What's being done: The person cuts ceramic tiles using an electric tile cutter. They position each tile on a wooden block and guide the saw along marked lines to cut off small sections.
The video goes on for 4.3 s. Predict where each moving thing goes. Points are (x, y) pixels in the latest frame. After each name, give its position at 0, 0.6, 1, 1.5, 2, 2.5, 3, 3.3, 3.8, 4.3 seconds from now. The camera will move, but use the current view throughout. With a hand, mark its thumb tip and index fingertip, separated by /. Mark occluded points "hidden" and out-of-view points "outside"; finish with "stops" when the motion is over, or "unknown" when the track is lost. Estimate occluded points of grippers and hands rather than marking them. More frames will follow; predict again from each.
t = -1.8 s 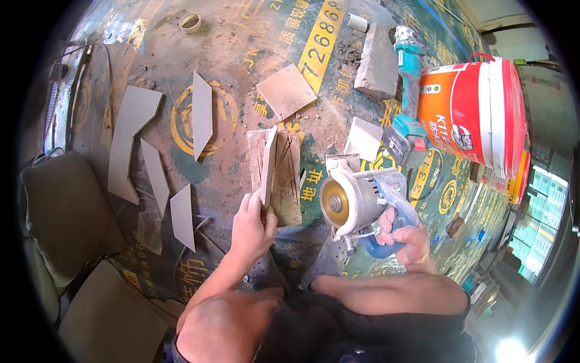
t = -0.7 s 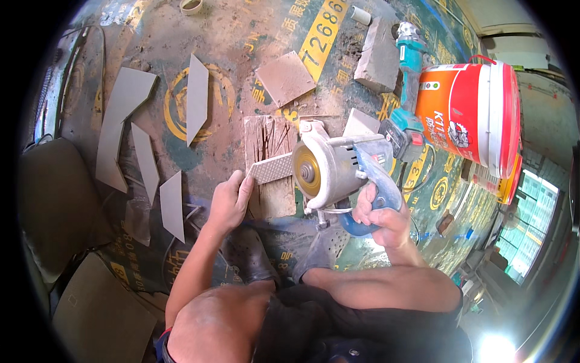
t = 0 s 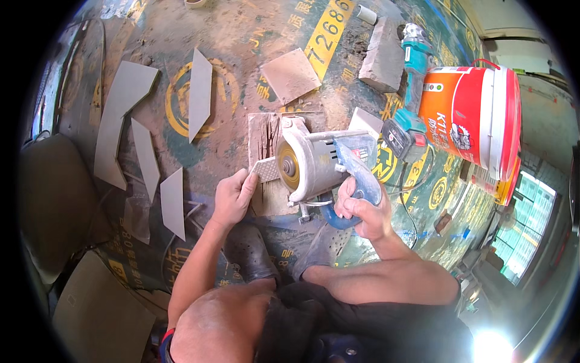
electric tile cutter with blue handle: (324, 166) (332, 166) (334, 166) (338, 166) (341, 166) (364, 163) (325, 168) (325, 164) stops
narrow tile strip with textured back: (269, 169) (271, 168) (272, 168) (274, 168) (276, 167) (283, 166) (270, 167) stops
right hand: (349, 204)/(351, 191) (356, 197)/(357, 187) (360, 195)/(357, 181) (363, 194)/(364, 184) (367, 193)/(366, 183) (397, 198)/(392, 186) (351, 200)/(352, 190) (351, 193)/(353, 185) stops

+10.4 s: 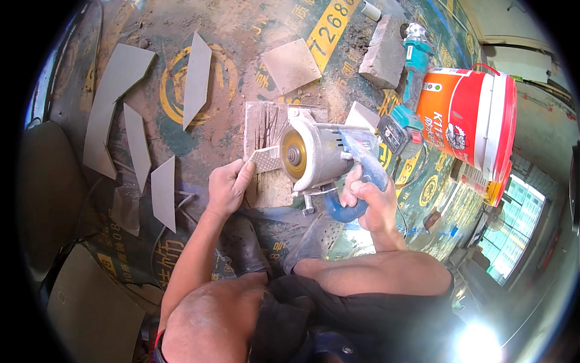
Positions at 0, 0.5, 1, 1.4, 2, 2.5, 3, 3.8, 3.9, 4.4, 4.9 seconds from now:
electric tile cutter with blue handle: (329, 156) (321, 157) (342, 157) (324, 154) (328, 157) (342, 156) (338, 154) (342, 156) (336, 154) (342, 154) (328, 152)
right hand: (356, 186)/(356, 176) (349, 189)/(349, 178) (366, 192)/(367, 179) (351, 186)/(353, 175) (354, 191)/(355, 180) (365, 191)/(367, 180) (362, 187)/(363, 174) (364, 190)/(365, 178) (358, 189)/(360, 178) (364, 187)/(365, 174) (352, 184)/(353, 173)

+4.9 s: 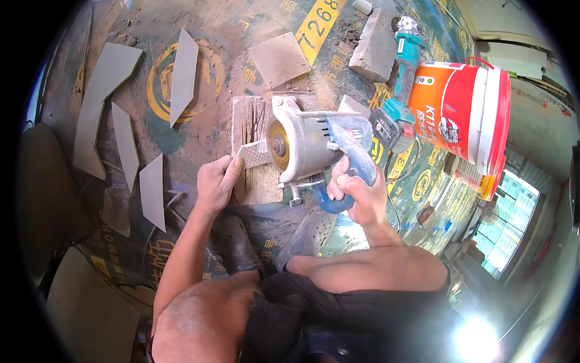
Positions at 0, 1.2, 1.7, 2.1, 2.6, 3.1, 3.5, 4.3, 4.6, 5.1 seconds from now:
electric tile cutter with blue handle: (315, 146) (309, 145) (329, 144) (315, 145) (314, 147) (319, 151) (318, 154) (326, 155) (314, 157) (323, 158)
right hand: (341, 179)/(343, 167) (336, 182)/(336, 172) (350, 181)/(352, 168) (339, 181)/(341, 169) (342, 185)/(343, 172) (349, 182)/(349, 171) (347, 190)/(347, 176) (352, 191)/(351, 178) (344, 191)/(345, 180) (351, 193)/(350, 181)

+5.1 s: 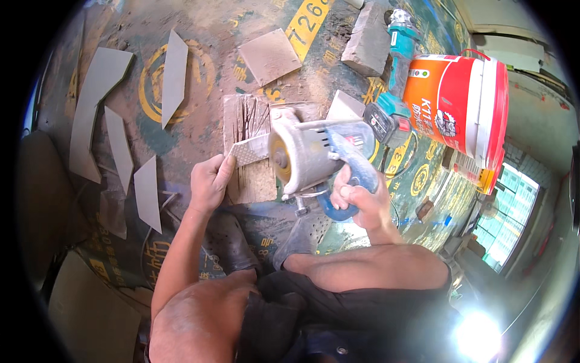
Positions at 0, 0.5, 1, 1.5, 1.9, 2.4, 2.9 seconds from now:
electric tile cutter with blue handle: (316, 154) (315, 153) (301, 150) (319, 150) (304, 145) (311, 147) (320, 144)
right hand: (345, 189)/(344, 177) (345, 184)/(346, 173) (332, 184)/(332, 173) (346, 184)/(346, 172) (335, 178)/(336, 167) (339, 184)/(340, 173) (347, 178)/(349, 165)

